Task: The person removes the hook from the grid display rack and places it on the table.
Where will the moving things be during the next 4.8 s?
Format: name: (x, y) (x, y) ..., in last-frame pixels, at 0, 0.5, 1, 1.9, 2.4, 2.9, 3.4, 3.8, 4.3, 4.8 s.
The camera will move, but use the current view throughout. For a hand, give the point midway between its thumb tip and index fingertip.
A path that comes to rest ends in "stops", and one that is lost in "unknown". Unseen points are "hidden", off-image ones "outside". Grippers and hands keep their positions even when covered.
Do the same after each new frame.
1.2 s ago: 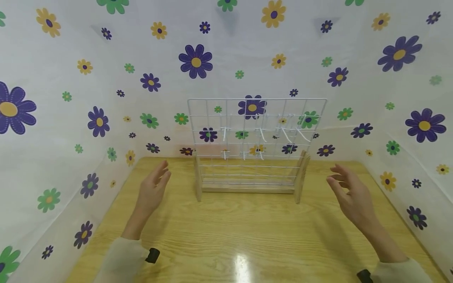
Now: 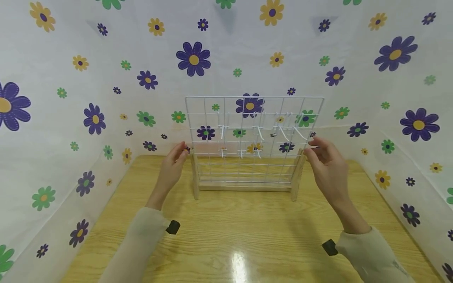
white metal display hook: (299, 133) (299, 133) (299, 133) (300, 130) (299, 130) (300, 128) (305, 126) (308, 126) (314, 134) (324, 149)
right hand: (306, 145) (304, 140) (300, 137) (304, 137) (305, 137) (308, 133) (314, 131) (319, 132) (328, 142) (338, 156)

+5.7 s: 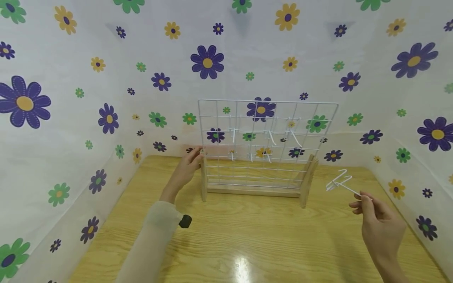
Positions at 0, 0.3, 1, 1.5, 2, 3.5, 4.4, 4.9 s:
white metal display hook: (343, 185) (345, 190) (345, 208) (345, 218) (343, 223) (341, 228) stops
right hand: (358, 191) (360, 197) (358, 212) (356, 218) (356, 223) (351, 241) (345, 245) (346, 247)

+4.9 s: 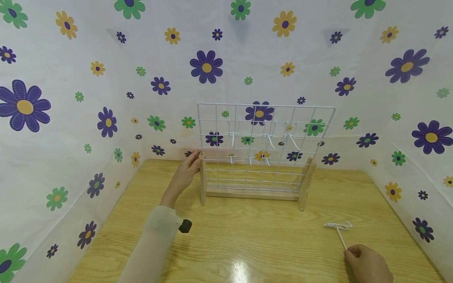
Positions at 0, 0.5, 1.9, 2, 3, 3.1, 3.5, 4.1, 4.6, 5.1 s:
white metal display hook: (292, 140) (292, 140) (292, 140) (292, 140) (292, 139) (292, 138) (296, 135) (302, 132) (315, 138) (324, 144)
right hand: (344, 249) (346, 234) (307, 160) (306, 157) (295, 146) (296, 146) (302, 141) (313, 140) (324, 148) (334, 155)

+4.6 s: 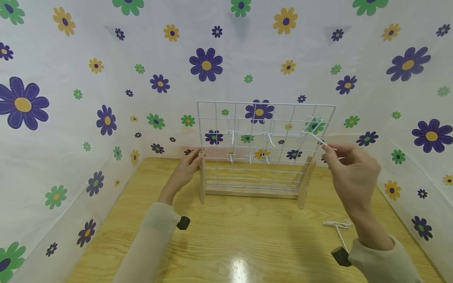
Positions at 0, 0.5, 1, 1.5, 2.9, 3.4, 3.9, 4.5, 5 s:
white metal display hook: (315, 137) (324, 143) (331, 151) (335, 163) (329, 196) (321, 206) (313, 215) (309, 220) (308, 221)
right hand: (324, 147) (335, 154) (343, 161) (347, 173) (335, 203) (328, 213) (319, 219) (315, 224) (313, 228)

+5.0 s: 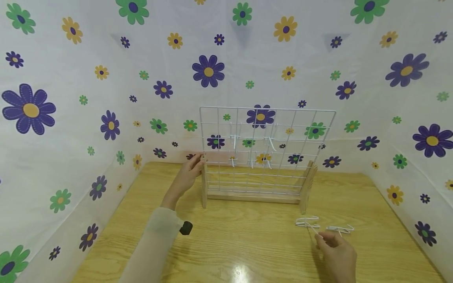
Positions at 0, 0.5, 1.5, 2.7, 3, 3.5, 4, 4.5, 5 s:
white metal display hook: (310, 226) (309, 229) (307, 233) stops
right hand: (315, 232) (316, 241) (315, 253) (315, 253) (316, 248) (317, 225) (316, 199) (303, 182) (289, 166)

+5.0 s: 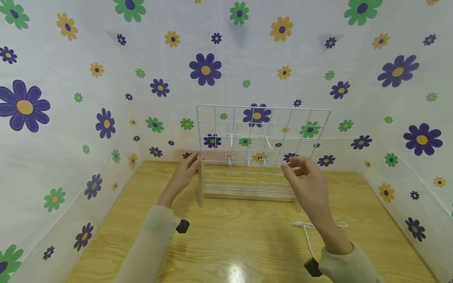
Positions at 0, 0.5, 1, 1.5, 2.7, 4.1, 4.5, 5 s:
white metal display hook: (268, 141) (268, 141) (268, 141) (268, 140) (273, 136) (289, 154) (292, 164) (294, 175)
right hand: (285, 164) (272, 152) (267, 147) (268, 145) (280, 139) (297, 159) (301, 169) (304, 179)

